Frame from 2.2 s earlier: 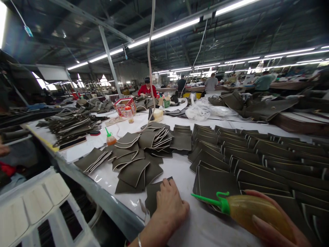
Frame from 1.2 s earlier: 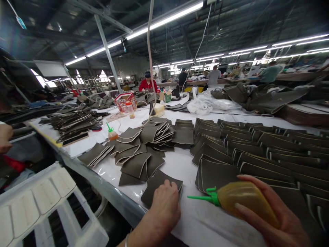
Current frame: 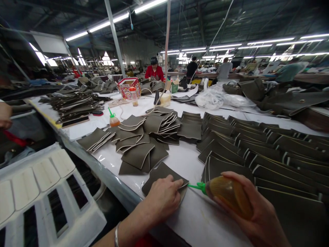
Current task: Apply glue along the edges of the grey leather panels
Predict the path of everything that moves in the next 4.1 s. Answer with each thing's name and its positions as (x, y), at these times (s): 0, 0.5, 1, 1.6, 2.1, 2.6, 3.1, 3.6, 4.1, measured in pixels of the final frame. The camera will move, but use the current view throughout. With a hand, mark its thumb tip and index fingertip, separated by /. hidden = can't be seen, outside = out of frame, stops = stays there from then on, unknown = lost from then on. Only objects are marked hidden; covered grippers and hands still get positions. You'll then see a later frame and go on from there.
amber glue bottle with green nozzle: (227, 195) (229, 196) (228, 199) (229, 209) (224, 219) (226, 218) (228, 206) (230, 213) (229, 197)
left hand: (176, 190)/(183, 189) (178, 191)/(185, 186) (177, 193)/(184, 183) stops
right hand: (218, 195)/(223, 177) (221, 196)/(226, 178) (223, 200)/(227, 183) (221, 211)/(224, 192) (218, 217)/(221, 195) (220, 221)/(222, 197) (222, 209)/(227, 189) (224, 213)/(228, 192) (221, 199)/(227, 182)

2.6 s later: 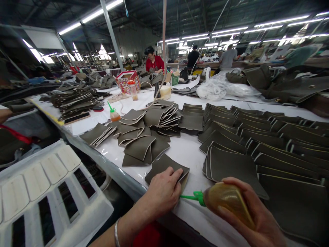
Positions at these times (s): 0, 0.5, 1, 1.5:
amber glue bottle with green nozzle: (226, 202) (229, 192) (231, 198) (230, 183)
right hand: (220, 205)/(223, 183) (223, 194)/(228, 176) (225, 198)/(229, 179) (222, 186)/(229, 169)

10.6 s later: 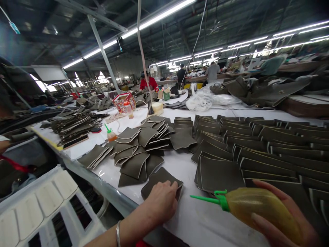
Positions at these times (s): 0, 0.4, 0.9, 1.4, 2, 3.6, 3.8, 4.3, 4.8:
amber glue bottle with green nozzle: (257, 211) (220, 192) (207, 188) (210, 187) (210, 199) (210, 214) (213, 206) (211, 205) (211, 193)
left hand: (172, 198)/(176, 192) (172, 189)/(180, 186) (172, 189)/(180, 186) (173, 189)/(181, 184) stops
right hand: (252, 209)/(256, 184) (213, 192)/(219, 173) (199, 193)/(202, 174) (202, 189)/(207, 173) (203, 194)/(208, 180) (204, 215)/(207, 193) (206, 207)/(212, 189) (205, 204)/(209, 186) (205, 196)/(210, 180)

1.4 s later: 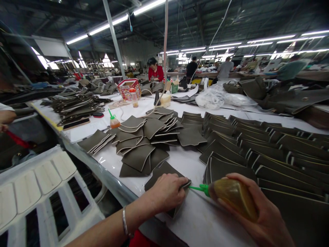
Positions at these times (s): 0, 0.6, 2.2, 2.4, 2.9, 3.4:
amber glue bottle with green nozzle: (231, 197) (230, 211) (228, 226) (233, 219) (229, 216) (232, 204)
right hand: (221, 197)/(226, 179) (224, 204)/(227, 187) (222, 227)/(223, 201) (225, 219)/(231, 198) (223, 215)/(227, 193) (225, 207)/(231, 188)

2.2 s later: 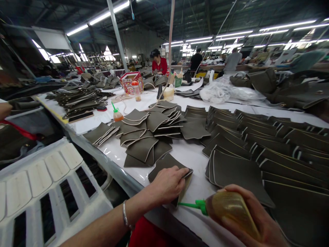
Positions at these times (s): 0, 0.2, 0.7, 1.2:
amber glue bottle with green nozzle: (230, 213) (235, 206) (231, 204) (235, 193)
right hand: (223, 213)/(226, 190) (227, 206)/(233, 187) (225, 202)/(230, 183) (227, 195)/(234, 178)

